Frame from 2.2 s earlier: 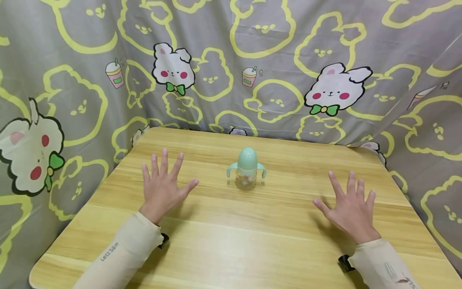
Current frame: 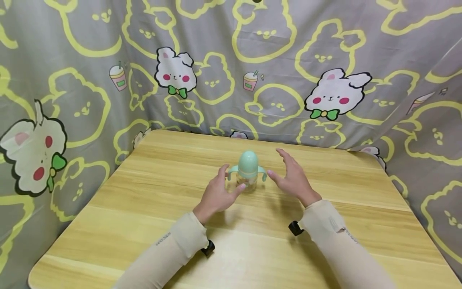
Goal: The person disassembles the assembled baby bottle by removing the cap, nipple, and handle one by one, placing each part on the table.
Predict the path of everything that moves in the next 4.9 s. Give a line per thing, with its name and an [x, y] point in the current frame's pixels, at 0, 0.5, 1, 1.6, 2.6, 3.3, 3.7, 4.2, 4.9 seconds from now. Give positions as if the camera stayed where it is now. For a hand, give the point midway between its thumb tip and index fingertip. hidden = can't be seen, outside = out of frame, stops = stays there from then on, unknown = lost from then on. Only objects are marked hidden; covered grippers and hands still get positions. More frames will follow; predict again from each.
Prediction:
mint green bottle cap: [248, 161] [248, 161] [248, 161] [247, 161] [251, 161] [260, 162] [262, 162] [263, 165] [266, 164]
left hand: [237, 174] [244, 175] [243, 171] [243, 172] [246, 171] [249, 171] [251, 172] [251, 173] [256, 173]
right hand: [273, 161] [260, 158] [251, 158] [245, 158] [248, 158] [259, 160] [260, 156] [258, 161] [260, 160]

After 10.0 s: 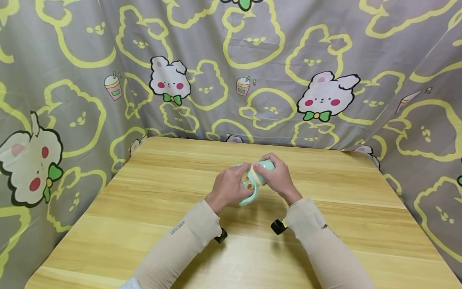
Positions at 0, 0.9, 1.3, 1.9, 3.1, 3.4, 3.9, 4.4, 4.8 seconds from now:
mint green bottle cap: [265, 168] [266, 168] [276, 164] [292, 159] [297, 160] [298, 161] [302, 162] [308, 163] [310, 165]
baby bottle with green handles: [247, 181] [247, 181] [244, 179] [236, 178] stops
left hand: [253, 179] [252, 180] [247, 178] [239, 176] [244, 175] stops

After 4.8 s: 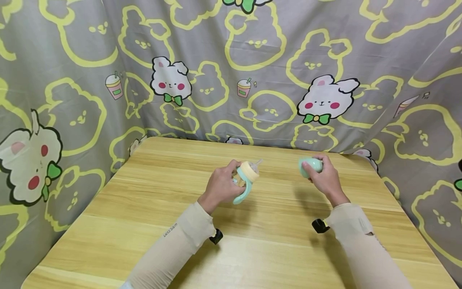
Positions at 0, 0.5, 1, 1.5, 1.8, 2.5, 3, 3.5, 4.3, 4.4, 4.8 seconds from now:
mint green bottle cap: [310, 167] [312, 171] [316, 175] [320, 178] [322, 181] [325, 186] stops
right hand: [311, 160] [313, 165] [317, 171] [320, 174] [322, 177] [324, 181] [325, 183] stops

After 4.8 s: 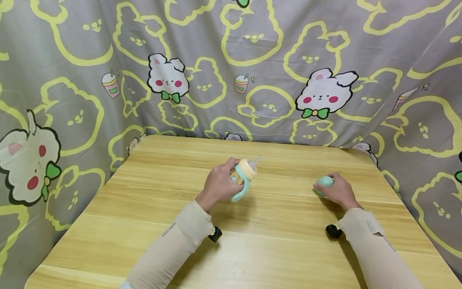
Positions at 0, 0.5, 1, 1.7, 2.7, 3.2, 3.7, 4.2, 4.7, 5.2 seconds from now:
right hand: [323, 180] [324, 180] [327, 172] [311, 163] [290, 162] [281, 163] [274, 164] [268, 164] [263, 163] [256, 165]

